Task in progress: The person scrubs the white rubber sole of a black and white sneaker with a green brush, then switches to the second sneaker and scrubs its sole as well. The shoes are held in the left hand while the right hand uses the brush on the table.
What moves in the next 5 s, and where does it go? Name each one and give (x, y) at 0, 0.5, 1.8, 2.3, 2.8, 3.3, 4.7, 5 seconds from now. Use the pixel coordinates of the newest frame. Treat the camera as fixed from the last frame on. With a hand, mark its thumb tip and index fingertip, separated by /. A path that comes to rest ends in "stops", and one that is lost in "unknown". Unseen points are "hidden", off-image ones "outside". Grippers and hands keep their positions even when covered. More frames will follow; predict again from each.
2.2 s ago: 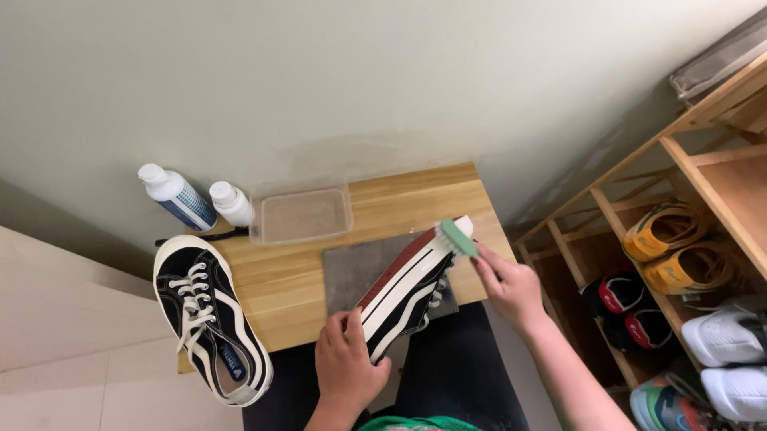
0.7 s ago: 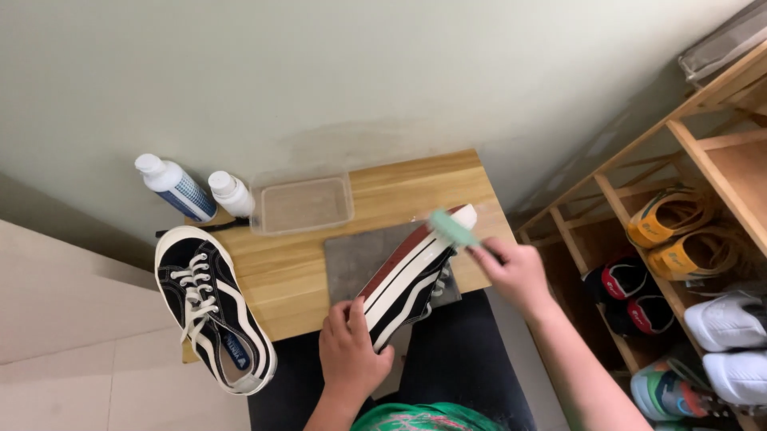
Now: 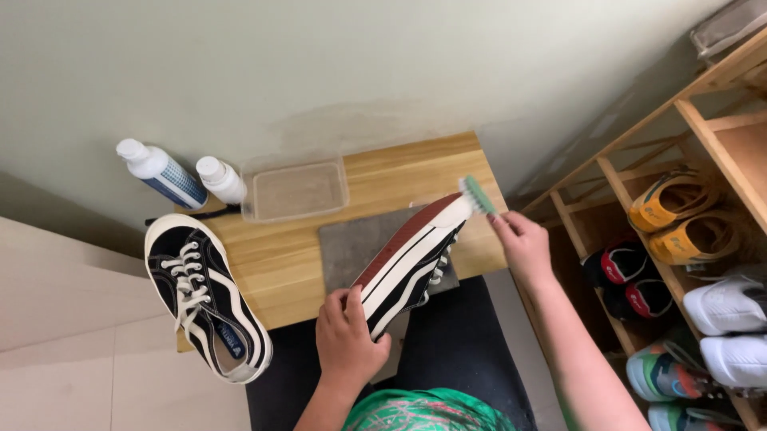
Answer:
green brush: (484, 202) (471, 217) (470, 220) (470, 216) (480, 210) (487, 205) (482, 212) (482, 212)
right hand: (492, 217)/(488, 229) (480, 231)/(478, 241) (475, 236)/(480, 246) (476, 231)/(474, 236) (487, 225)/(487, 232) (491, 220)/(492, 232) (485, 226)/(496, 248) (485, 226)/(487, 244)

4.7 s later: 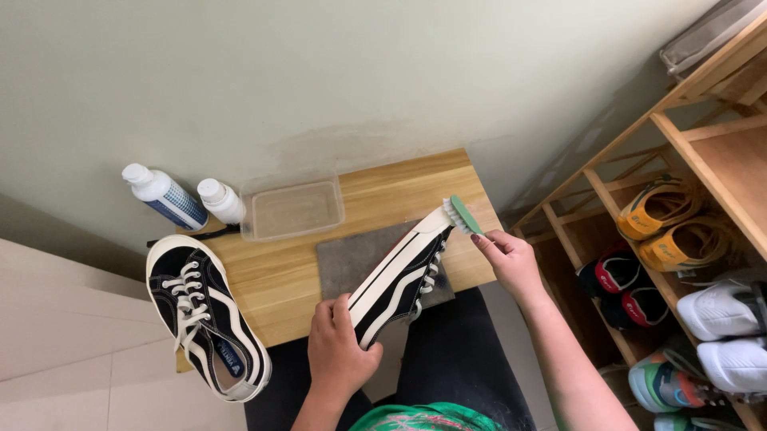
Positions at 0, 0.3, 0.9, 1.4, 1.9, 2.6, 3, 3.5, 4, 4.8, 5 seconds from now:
green brush: (471, 223) (471, 223) (475, 216) (463, 222) (448, 237) (471, 215) (467, 222) (468, 222) (452, 233) (471, 218) (465, 225)
right hand: (475, 237)/(486, 257) (474, 236)/(478, 254) (478, 230)/(478, 242) (472, 237)/(472, 236) (452, 252)/(453, 251) (475, 231)/(475, 234) (469, 236)/(473, 253) (470, 236)/(472, 251) (456, 249)/(460, 249) (472, 233)/(475, 234) (470, 240)/(472, 243)

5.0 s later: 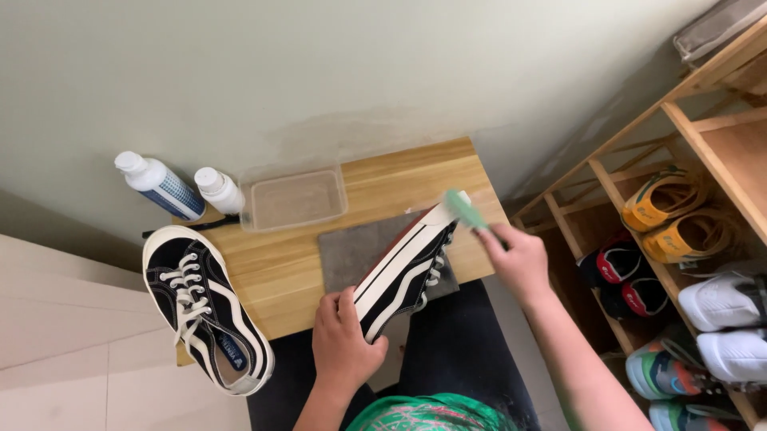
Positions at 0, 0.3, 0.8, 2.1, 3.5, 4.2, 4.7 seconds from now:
right hand: (477, 232)/(479, 235) (479, 223)/(482, 225) (475, 227)/(475, 237) (477, 228)/(491, 253) (478, 229)/(480, 247) stops

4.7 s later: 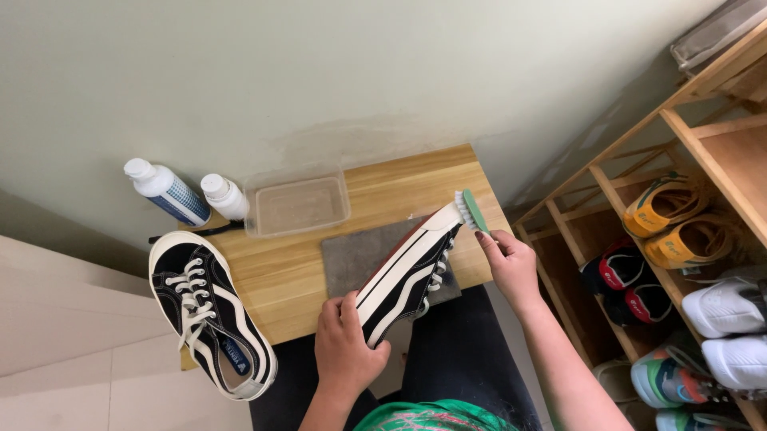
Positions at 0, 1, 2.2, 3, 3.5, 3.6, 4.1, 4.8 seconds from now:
green brush: (477, 218) (459, 236) (456, 239) (475, 227) (476, 211) (462, 229) (463, 222) (469, 223)
right hand: (480, 233)/(483, 254) (466, 252)/(468, 247) (458, 257)/(460, 249) (479, 244)/(476, 243) (480, 227)/(477, 228) (465, 247)/(467, 240) (466, 241)/(468, 235) (474, 241)/(474, 239)

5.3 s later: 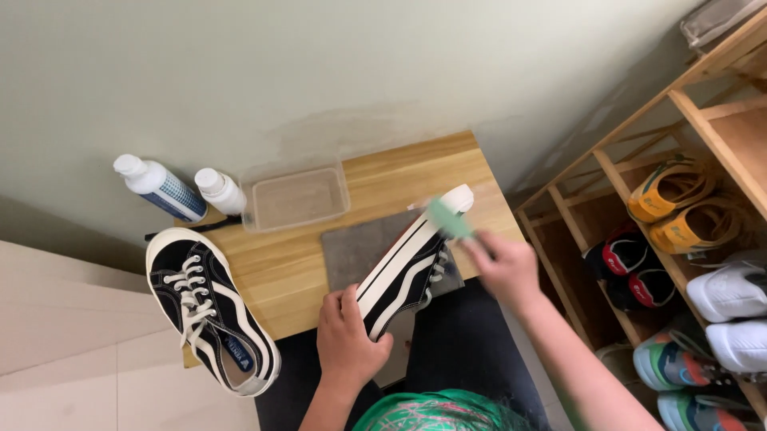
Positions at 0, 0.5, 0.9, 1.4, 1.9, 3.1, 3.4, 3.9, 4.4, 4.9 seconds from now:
black and white sneaker: (407, 263) (409, 264) (408, 262) (411, 264) (400, 254) (383, 272) (377, 273) (379, 269) (389, 269) (412, 233)
green brush: (455, 225) (479, 208) (466, 218) (478, 221) (491, 209) (444, 208) (441, 210) (460, 233) (468, 226) (466, 229)
left hand: (382, 334)/(355, 287) (382, 335)/(355, 288) (384, 334)/(355, 287) (385, 335)/(357, 289) (376, 327)/(341, 281) (347, 325)/(346, 304) (343, 324)/(343, 302) (345, 320)/(350, 318) (366, 329)/(364, 308) (421, 277)/(399, 269)
right hand: (463, 245)/(466, 239) (483, 225)/(487, 230) (472, 238)/(475, 239) (484, 241)/(492, 234) (494, 221)/(500, 225) (455, 221)/(450, 236) (452, 222)/(447, 243) (462, 255)/(455, 258) (472, 247)/(461, 252) (446, 258)/(462, 269)

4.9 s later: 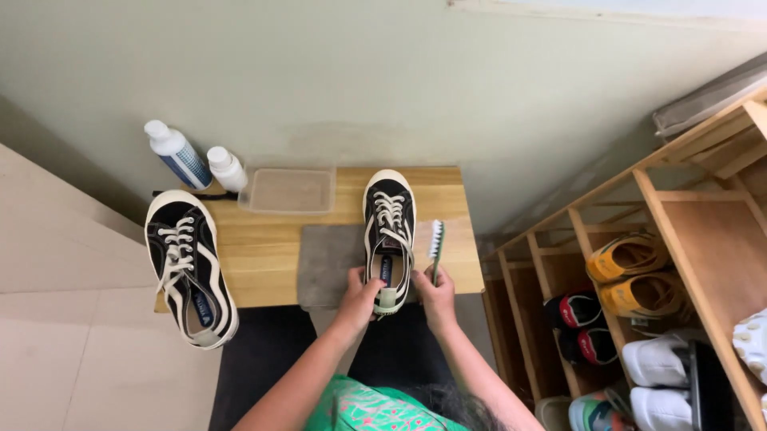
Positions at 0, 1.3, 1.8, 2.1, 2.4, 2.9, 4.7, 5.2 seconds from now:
black and white sneaker: (388, 241) (432, 240) stops
black and white sneaker: (188, 268) (216, 254) (343, 238) (336, 231) (349, 240) (356, 240) (358, 234) (361, 235)
green brush: (436, 248) (460, 241) (410, 324) (367, 374) (371, 335) (365, 273) (315, 259) (320, 266)
left hand: (386, 280)/(370, 271) (230, 349)/(203, 319) (326, 304)/(300, 276) (327, 291)/(289, 258) (342, 302)/(309, 265) (349, 310)/(316, 268) (323, 273)/(335, 278) (332, 278)/(341, 281)
right hand: (413, 269)/(424, 282) (457, 273)/(469, 276) (396, 363)/(409, 357) (378, 406)/(381, 402) (371, 361)/(388, 363) (369, 278)/(367, 279) unknown

